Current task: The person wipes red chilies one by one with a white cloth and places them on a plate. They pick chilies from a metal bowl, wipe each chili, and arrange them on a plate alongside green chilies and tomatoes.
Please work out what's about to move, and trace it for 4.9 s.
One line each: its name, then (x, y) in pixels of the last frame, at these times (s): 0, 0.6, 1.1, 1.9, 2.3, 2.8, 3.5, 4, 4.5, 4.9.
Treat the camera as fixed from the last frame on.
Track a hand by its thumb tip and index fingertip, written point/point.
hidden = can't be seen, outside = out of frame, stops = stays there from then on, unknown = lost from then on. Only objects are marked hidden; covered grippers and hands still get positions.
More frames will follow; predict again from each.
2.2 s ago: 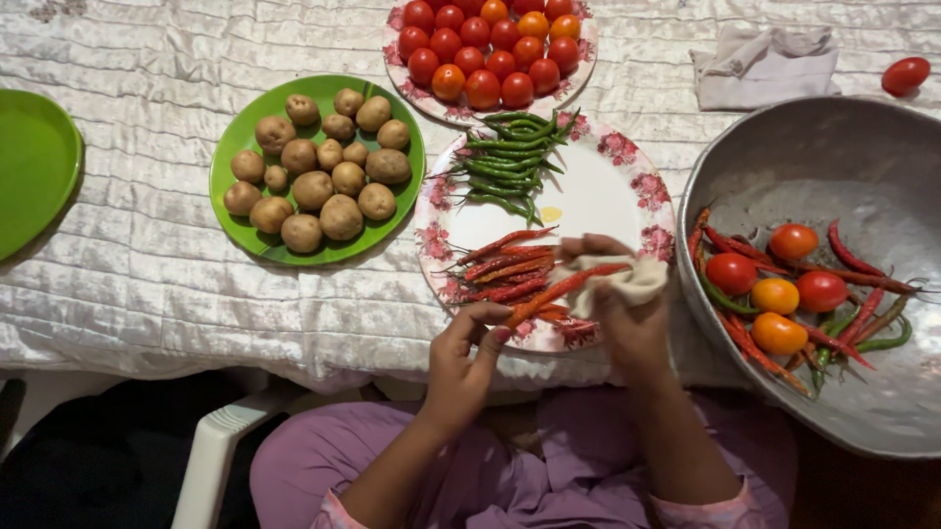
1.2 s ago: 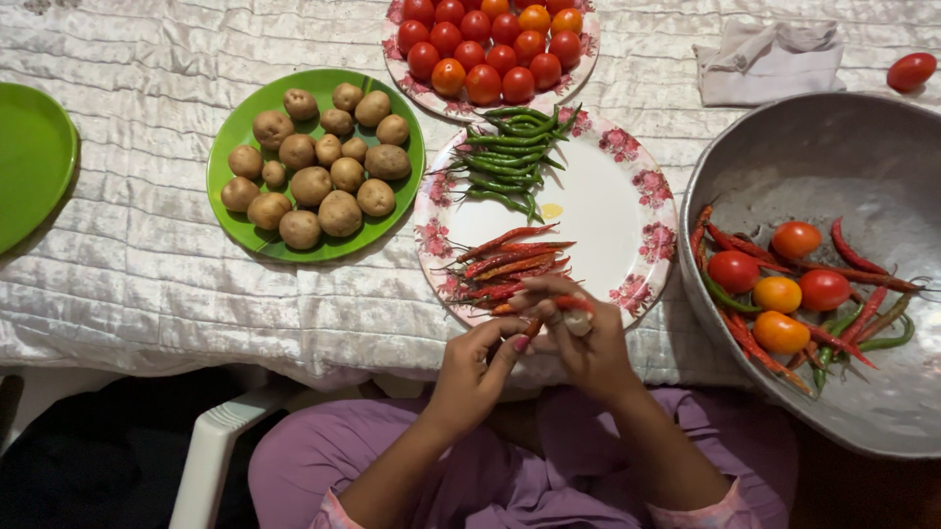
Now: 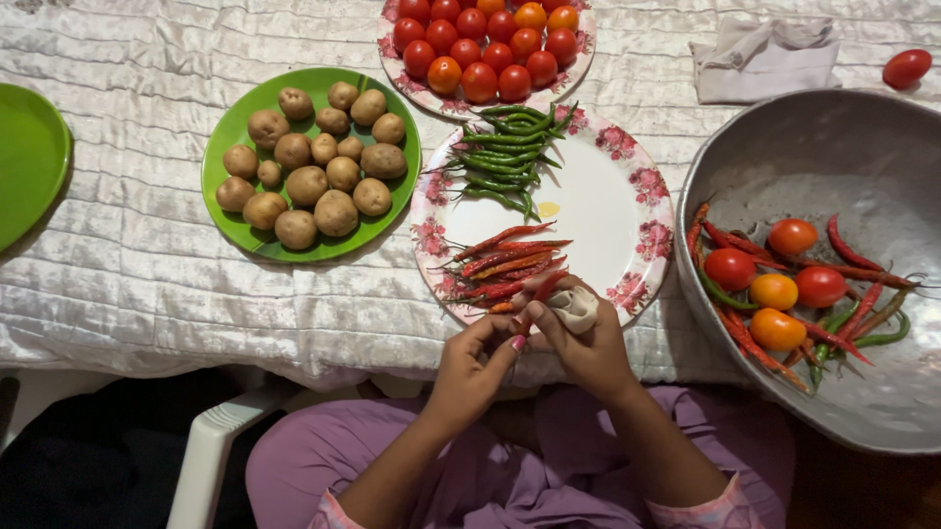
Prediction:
white wiping cloth: (573, 307) (544, 318) (541, 315) (566, 312) (577, 304) (549, 314) (597, 295) (634, 275) (552, 319) (591, 291)
long orange-red chili: (541, 294) (538, 284) (532, 300) (554, 306) (549, 306) (542, 310) (556, 304) (563, 304) (538, 276) (555, 284)
right hand: (535, 308)/(530, 286) (518, 348)/(515, 289) (509, 325)/(500, 296) (535, 310)/(521, 297) (544, 304)/(529, 285) (521, 322)/(507, 308) (564, 291)/(545, 283) (609, 263)/(585, 259) (514, 329)/(503, 299) (551, 291)/(533, 287)

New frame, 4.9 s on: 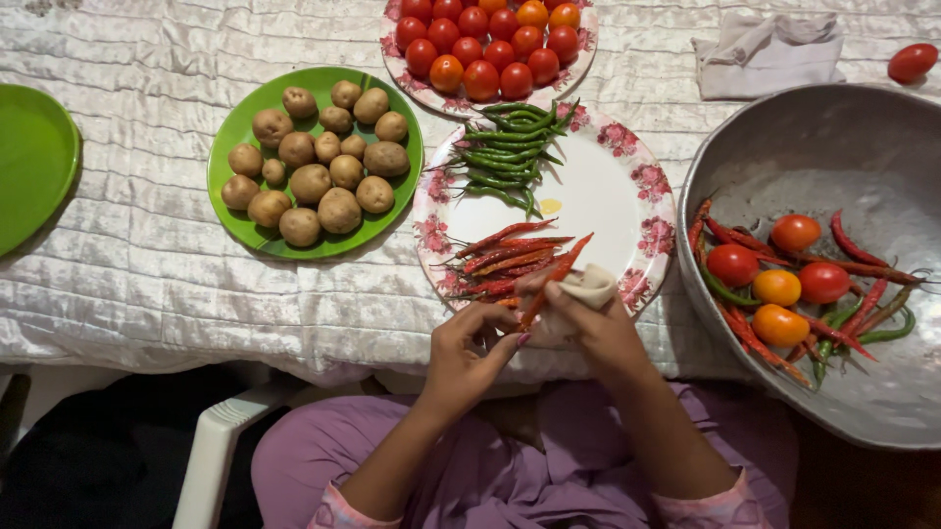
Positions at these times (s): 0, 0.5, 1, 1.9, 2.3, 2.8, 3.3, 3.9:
white wiping cloth: (588, 288) (661, 263) (637, 267) (619, 258) (615, 259) (605, 252) (613, 248) (582, 310)
long orange-red chili: (553, 281) (521, 281) (509, 267) stops
curved red chili: (847, 244) (847, 244) (847, 244) (847, 244) hidden hidden hidden (543, 266)
left hand: (521, 337)/(512, 322) (478, 305)/(475, 293) (481, 298)/(479, 279) (830, 306)/(870, 279) (864, 273)/(886, 260) (854, 266)/(851, 255) (930, 290)/outside (552, 265)/(534, 255)
right hand: (549, 288)/(531, 284) (630, 243)/(613, 242) (596, 257)/(591, 251) (602, 242)/(613, 208) (601, 244)/(613, 212) (593, 244)/(602, 215) (589, 242)/(601, 212) (553, 325)/(545, 263)

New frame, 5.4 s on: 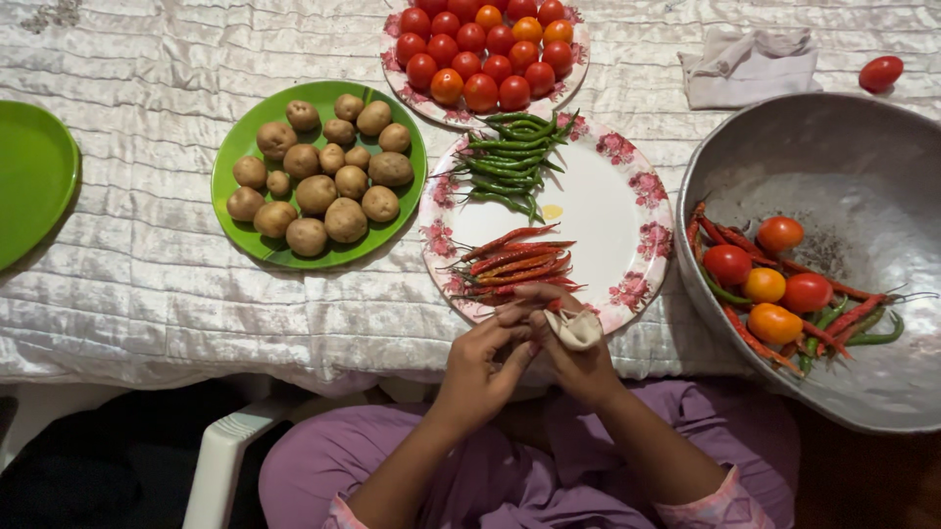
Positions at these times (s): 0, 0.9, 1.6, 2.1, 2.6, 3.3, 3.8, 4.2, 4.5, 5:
white wiping cloth: (573, 328) (563, 316) (556, 322) (582, 310) (544, 338) (594, 309) (544, 326) (541, 338) (568, 322) (654, 283)
curved red chili: (556, 316) (538, 293) (547, 292) (545, 311) (541, 336) (555, 342) (534, 308) (531, 328) (560, 315) (561, 336)
left hand: (531, 346)/(530, 331) (516, 335)/(521, 329) (524, 338)/(525, 338) (518, 339)/(524, 349) (522, 349)/(525, 346) (544, 372)/(542, 367) (520, 355)/(529, 343) (517, 352)/(513, 347) (527, 351)/(521, 347) (535, 365)/(533, 362)
right hand: (533, 316)/(525, 292) (532, 319)/(522, 274) (536, 308)/(507, 304) (568, 293)/(537, 301) (505, 343)/(491, 319) (560, 296)/(544, 263) (513, 333)/(511, 290) (509, 339)/(496, 318) (535, 326)/(520, 320) (623, 268)/(595, 273)

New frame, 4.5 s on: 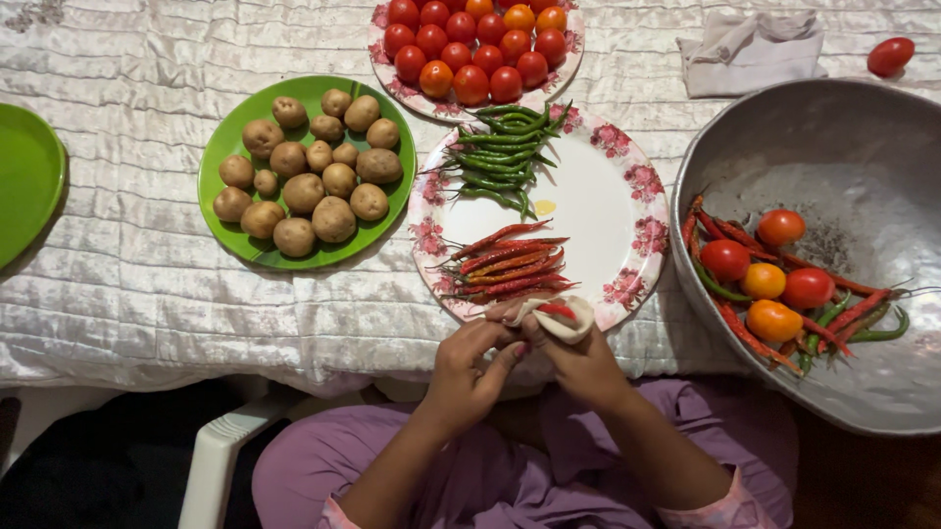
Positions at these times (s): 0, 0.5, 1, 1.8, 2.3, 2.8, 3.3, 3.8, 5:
white wiping cloth: (562, 319) (649, 278) (537, 334) (607, 293) (561, 310) (556, 318) (591, 301) (581, 309) (536, 346)
curved red chili: (553, 312) (554, 333) (507, 306) (551, 325) (518, 312) (549, 313) (544, 318) (533, 324) (528, 339)
left hand: (520, 348)/(514, 344) (528, 363)/(527, 359) (504, 340)/(516, 327) (525, 355)/(530, 351) (511, 342)/(513, 336) (517, 344)/(513, 340) (524, 354)/(519, 353) (523, 353)/(521, 343) (500, 339)/(497, 328)
right hand: (527, 323)/(513, 317) (617, 263)/(588, 268) (506, 339)/(494, 317) (583, 283)/(557, 293) (534, 316)/(511, 295) (522, 323)/(507, 319) (555, 300)/(538, 303) (543, 310)/(529, 308) (499, 351)/(485, 330)

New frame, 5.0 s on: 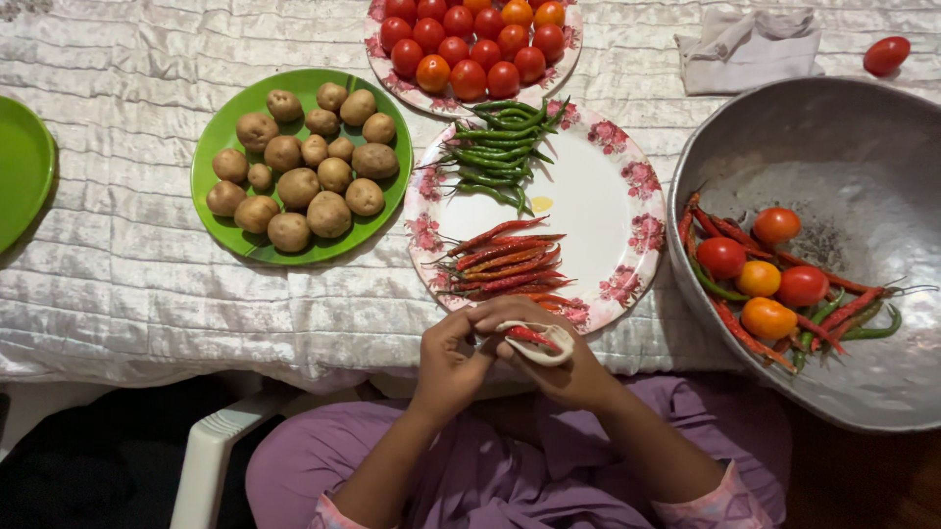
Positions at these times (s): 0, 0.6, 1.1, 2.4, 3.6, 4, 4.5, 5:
white wiping cloth: (537, 344) (579, 312) (643, 278) (596, 251) (589, 257) (564, 279) (531, 310) (536, 318)
curved red chili: (529, 336) (504, 314) (476, 262) stops
long bright red chili: (709, 225) (709, 225) (709, 225) (709, 225) (754, 230) (745, 201) (504, 267) (522, 270)
left hand: (501, 337)/(498, 326) (497, 322)/(489, 315) (453, 288)/(447, 276) (520, 287)/(534, 268) (721, 212)/(719, 202) (675, 239)/(683, 220) (487, 318)/(488, 299) (495, 331)/(489, 316)
right hand: (500, 349)/(486, 328) (529, 311)/(522, 305) (604, 266)/(587, 260) (596, 263)/(589, 235) (588, 266)/(588, 234) (594, 249)/(594, 229) (507, 314)/(496, 284) (503, 321)/(490, 305)

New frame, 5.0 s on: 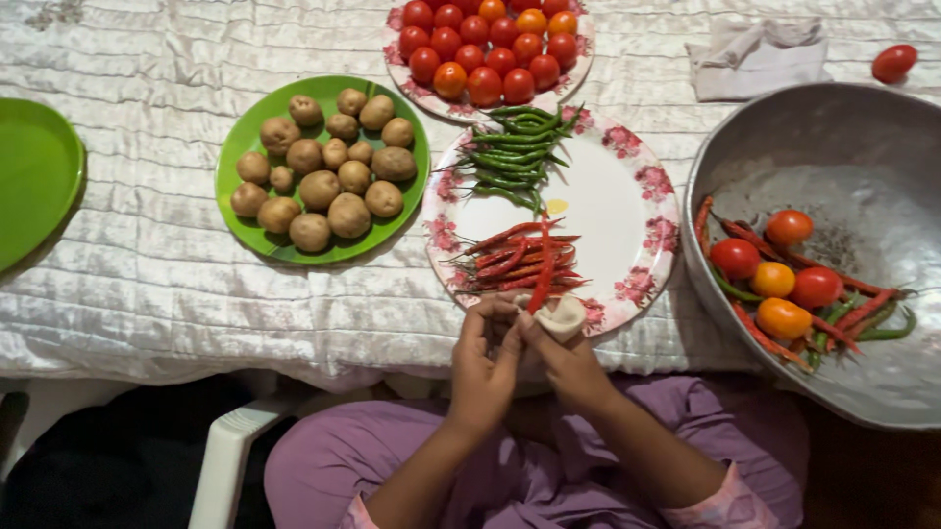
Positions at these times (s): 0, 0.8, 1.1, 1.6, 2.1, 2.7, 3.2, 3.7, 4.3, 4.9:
white wiping cloth: (559, 317) (601, 299) (608, 302) (659, 288) (692, 279) (598, 313) (600, 312) (660, 277) (638, 273) (565, 317)
long bright red chili: (545, 269) (575, 286) (584, 298) (605, 327) (604, 327) (564, 284) (587, 278) (588, 323) (568, 286) (559, 276)
left hand: (521, 329)/(515, 314) (543, 346)/(525, 341) (549, 353)/(537, 349) (559, 363)/(544, 358) (542, 361)/(529, 358) (530, 339)/(510, 342) (539, 343)/(516, 339) (553, 359)/(526, 351) (520, 330)/(512, 323) (525, 332)/(522, 299)
right hand: (526, 320)/(513, 304) (588, 277)/(568, 298) (615, 259)/(590, 293) (679, 244)/(644, 293) (748, 236)/(697, 264) (592, 304)/(552, 278) (571, 304)/(550, 312) (640, 259)/(610, 272) (682, 248)/(631, 224) (532, 312)/(514, 313)

